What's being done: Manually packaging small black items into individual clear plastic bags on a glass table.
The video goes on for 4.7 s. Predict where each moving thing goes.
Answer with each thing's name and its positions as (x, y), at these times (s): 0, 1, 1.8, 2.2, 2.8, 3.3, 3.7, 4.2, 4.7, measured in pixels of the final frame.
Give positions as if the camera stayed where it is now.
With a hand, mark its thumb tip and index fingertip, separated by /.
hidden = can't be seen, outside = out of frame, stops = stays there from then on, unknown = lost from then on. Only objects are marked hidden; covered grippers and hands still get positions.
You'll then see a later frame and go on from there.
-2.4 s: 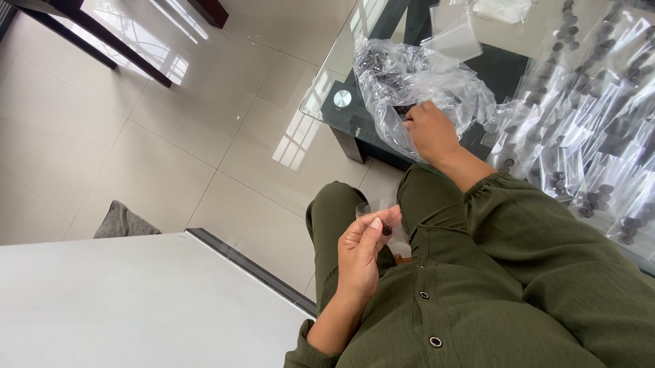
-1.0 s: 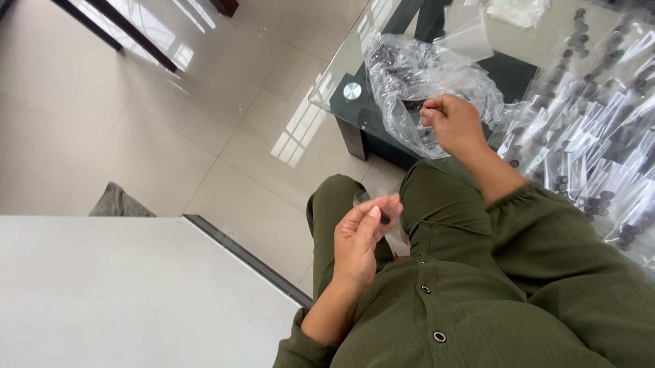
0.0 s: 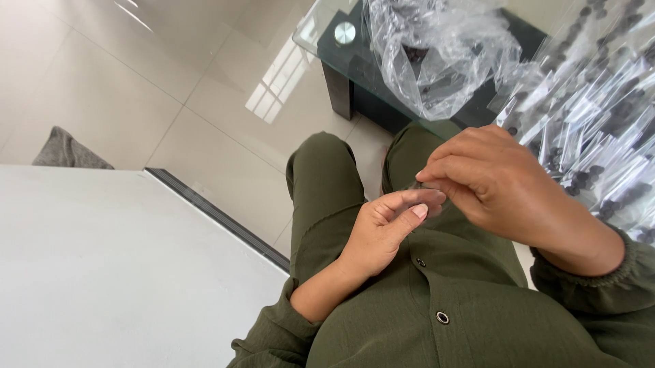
small clear plastic bag: (426, 198) (429, 215) (418, 182) (414, 181) (396, 167) (403, 175) (436, 181) outside outside
small black button: (418, 185) (433, 198) hidden hidden hidden hidden hidden hidden hidden
left hand: (425, 208)/(438, 197) (413, 204)/(437, 190) (411, 176)/(416, 159) (412, 175)/(411, 165) (396, 160)/(375, 143) (401, 167)/(379, 144) (428, 165)/(414, 145) (500, 163)/(502, 125) (314, 140)/(301, 126)
right hand: (432, 182)/(422, 177) (455, 170)/(437, 194) (416, 165)/(415, 168) (421, 170)/(422, 175) (421, 192)/(414, 194) (419, 197)/(413, 183) (450, 184)/(447, 186) outside outside

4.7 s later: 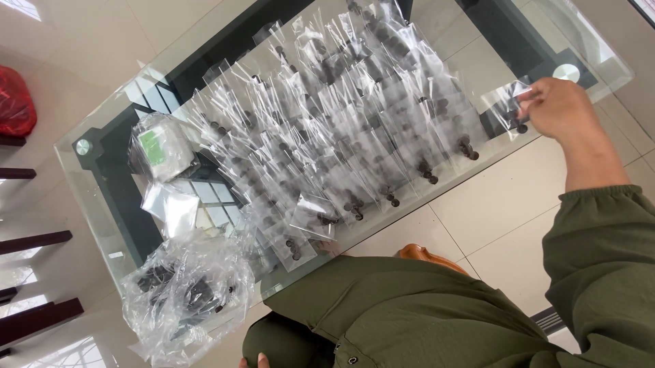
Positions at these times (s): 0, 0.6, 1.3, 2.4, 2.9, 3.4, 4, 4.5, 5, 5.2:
small clear plastic bag: hidden hidden (188, 202) outside outside outside outside outside outside outside
left hand: (257, 348)/(243, 350) (249, 359)/(236, 365) outside outside outside outside outside outside outside outside
right hand: (533, 107)/(520, 100) (274, 177)/(272, 169) (211, 181)/(208, 186) outside outside outside outside outside outside outside

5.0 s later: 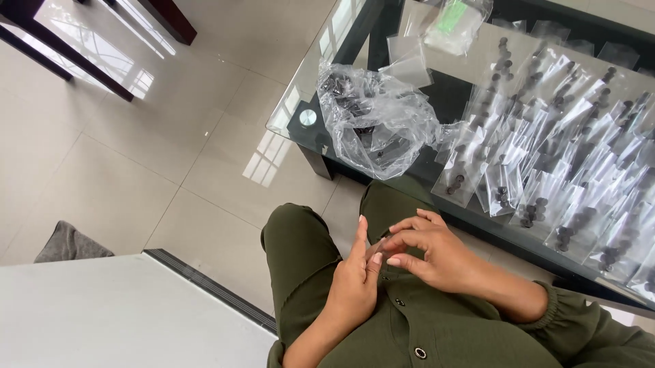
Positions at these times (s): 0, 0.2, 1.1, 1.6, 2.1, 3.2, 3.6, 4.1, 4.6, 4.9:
small clear plastic bag: (379, 248) (384, 255) (385, 274) (386, 269) (370, 255) (354, 249) (354, 249) (347, 247) (363, 237) (371, 251)
small black button: hidden hidden hidden hidden hidden (385, 131) (386, 130) (377, 138) (375, 191) (357, 239)
left hand: (380, 257)/(362, 218) (386, 263)/(369, 222) (371, 259)/(378, 228) (375, 251)/(381, 227) (355, 241)/(366, 214) (331, 234)/(345, 205) (330, 234)/(345, 205) (323, 231)/(340, 199) (342, 227)/(362, 192) (353, 237)/(378, 204)
right hand: (391, 262)/(385, 255) (391, 275)/(388, 271) (390, 282)/(392, 291) (376, 138)/(371, 131) (375, 128)/(380, 132) (387, 136)/(386, 131) (390, 132)/(388, 129) (384, 139)/(381, 132) (376, 189)/(379, 181) (368, 239)/(356, 237)

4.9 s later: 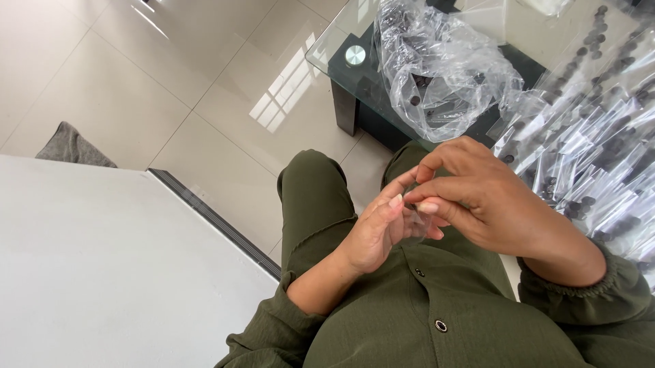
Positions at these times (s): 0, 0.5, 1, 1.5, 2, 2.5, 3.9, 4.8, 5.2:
small clear plastic bag: (413, 217) (420, 246) (398, 215) (406, 207) (408, 205) (409, 183) (399, 186) (417, 197) (424, 193)
small black button: (408, 200) (414, 270) (397, 237) (401, 225) (406, 225) hidden hidden hidden hidden
small black button: (414, 100) (414, 100) (421, 95) (409, 191) (401, 230) hidden hidden hidden hidden
small black button: hidden hidden hidden hidden hidden hidden (425, 85) (419, 178) (420, 192)
left hand: (402, 197)/(428, 168) (396, 222)/(428, 201) (372, 193)/(406, 170) (396, 180)/(424, 157) (386, 167)/(425, 155) (412, 208)/(406, 154) (401, 219)/(386, 160) (423, 218)/(420, 159) (428, 217)/(434, 161)
right hand: (423, 203)/(405, 198) (430, 92)/(418, 86) (420, 101)/(423, 95) (423, 188)/(418, 184) (428, 198)/(405, 166) (433, 156)/(426, 147) (427, 92)/(423, 92) (432, 169)/(410, 170) (454, 180)/(416, 187)

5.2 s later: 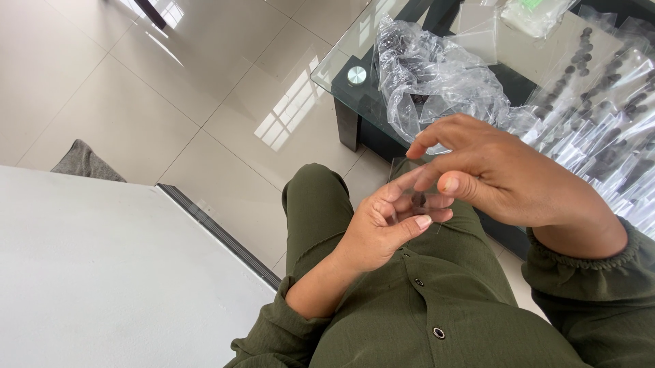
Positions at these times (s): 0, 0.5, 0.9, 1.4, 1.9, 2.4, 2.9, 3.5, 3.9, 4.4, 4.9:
small clear plastic bag: (419, 191) (459, 175) (632, 198) outside outside outside outside outside hidden hidden hidden
small clear plastic bag: hidden hidden hidden hidden hidden hidden hidden hidden (462, 41) (479, 41) (426, 159)
small black button: (419, 198) (435, 178) hidden hidden hidden hidden hidden hidden hidden hidden hidden
left hand: (427, 221)/(431, 169) (420, 174)/(446, 153) (518, 195)/(540, 180) (433, 174)/(442, 157) (415, 169)/(421, 154) (404, 167)/(409, 152) (390, 167)/(396, 151) (354, 185)/(338, 160) (344, 178)/(325, 157) (341, 178)/(321, 158) (434, 173)/(425, 146)
right hand: (447, 181)/(414, 192) (492, 161)/(488, 115) (586, 190)/(583, 194) outside outside outside outside outside (465, 49)/(495, 45) (513, 42)/(509, 37) (456, 154)/(454, 151)

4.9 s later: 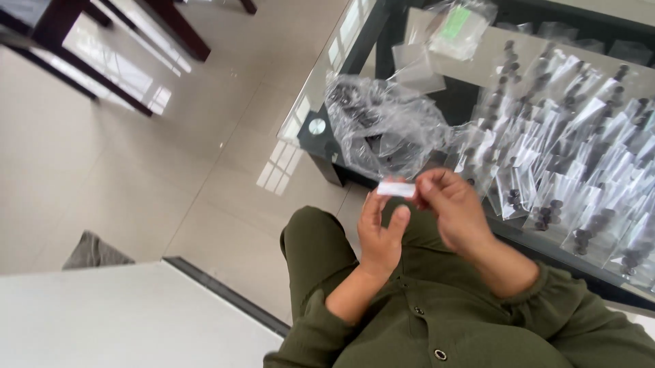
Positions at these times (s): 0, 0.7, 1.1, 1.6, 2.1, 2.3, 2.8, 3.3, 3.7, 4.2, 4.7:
small clear plastic bag: (397, 194) (395, 235) (400, 252) (394, 249) (403, 259) (399, 274) (408, 281) (399, 274) (381, 267) (367, 263) (380, 253)
small black button: hidden hidden hidden hidden hidden hidden hidden hidden hidden (381, 136) (390, 225)
left hand: (404, 207)/(392, 184) (404, 237)/(394, 223) (411, 260)/(396, 220) (399, 254)/(385, 216) (407, 271)/(401, 226) (415, 298)/(385, 221) (396, 268)/(407, 239) (387, 263)/(394, 233) (366, 255)/(375, 222) (350, 251)/(358, 216) (367, 247)/(373, 206)
right hand: (424, 182)/(422, 180) (403, 244)/(404, 224) (411, 255)/(410, 253) (412, 243)/(399, 257) (415, 268)/(411, 271) (415, 289)/(421, 273) (404, 290)/(406, 283) (385, 141)/(389, 150) (381, 137)/(389, 150) (383, 140)/(385, 142) (397, 229)/(387, 218)

